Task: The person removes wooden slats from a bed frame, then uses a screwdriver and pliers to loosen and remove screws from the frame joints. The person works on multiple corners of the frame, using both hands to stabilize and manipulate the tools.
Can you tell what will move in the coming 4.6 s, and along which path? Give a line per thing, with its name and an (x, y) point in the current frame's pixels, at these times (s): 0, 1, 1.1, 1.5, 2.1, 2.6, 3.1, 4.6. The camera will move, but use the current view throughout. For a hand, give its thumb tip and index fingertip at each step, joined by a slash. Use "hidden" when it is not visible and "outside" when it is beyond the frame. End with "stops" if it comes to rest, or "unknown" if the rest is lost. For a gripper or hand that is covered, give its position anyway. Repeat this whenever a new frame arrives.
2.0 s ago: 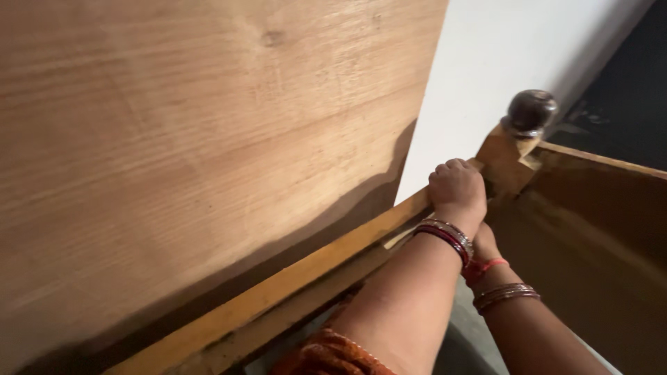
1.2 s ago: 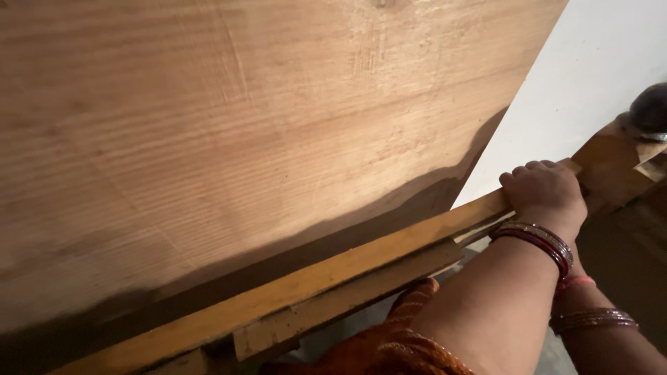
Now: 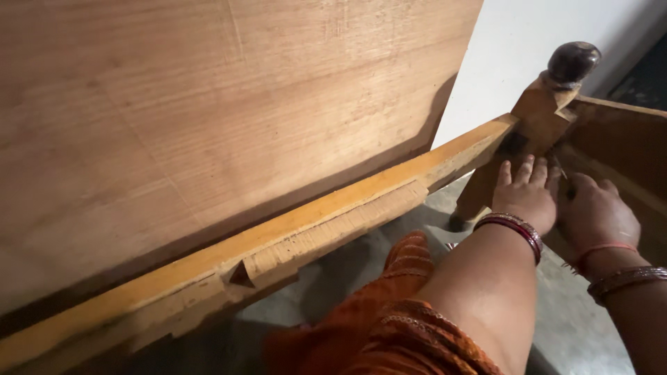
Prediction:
green-handled screwdriver: (566, 181) outside outside hidden hidden hidden hidden outside
left hand: (546, 191)/(552, 163) (657, 261)/outside outside outside outside outside outside outside
right hand: (557, 188)/(570, 177) outside outside outside outside outside outside outside

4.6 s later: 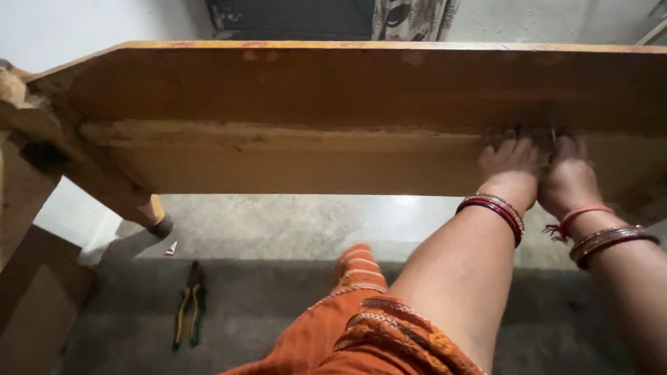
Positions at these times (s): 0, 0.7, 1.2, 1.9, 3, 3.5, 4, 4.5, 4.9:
green-handled screwdriver: (552, 146) (581, 139) (572, 158) (645, 142) outside outside outside outside outside
left hand: (528, 181)/(534, 146) (538, 174)/(555, 141) (550, 178)/(557, 142) (609, 187)/(621, 135) (659, 175)/(655, 180) (600, 138)/(596, 152) outside outside outside
right hand: (543, 169)/(558, 142) (558, 151)/(573, 132) (555, 162)/(569, 137) (616, 160)/(631, 144) (656, 165)/(664, 162) outside outside outside outside

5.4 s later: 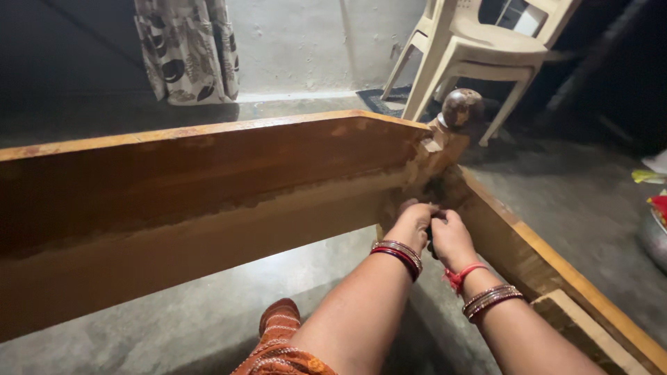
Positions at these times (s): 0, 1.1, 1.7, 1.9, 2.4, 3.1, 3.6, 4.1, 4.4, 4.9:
green-handled screwdriver: (431, 231) (428, 229) (428, 233) (433, 232) (435, 248) (433, 238) (432, 230) (432, 233) (426, 230) (424, 236)
left hand: (437, 205)/(432, 204) (434, 202)/(429, 196) (434, 206)/(436, 208) (439, 205)/(442, 210) (432, 224)/(435, 232) (435, 212)/(443, 218) (428, 211)/(438, 218) (428, 211)/(435, 215) stops
right hand: (434, 219)/(433, 216) (424, 220)/(429, 219) (429, 219)/(426, 219) (434, 219)/(433, 225) (436, 225)/(437, 231) (439, 230)/(445, 224) (438, 214)/(434, 215) (438, 218)/(435, 222) (432, 218)/(428, 224) (429, 212)/(429, 219)

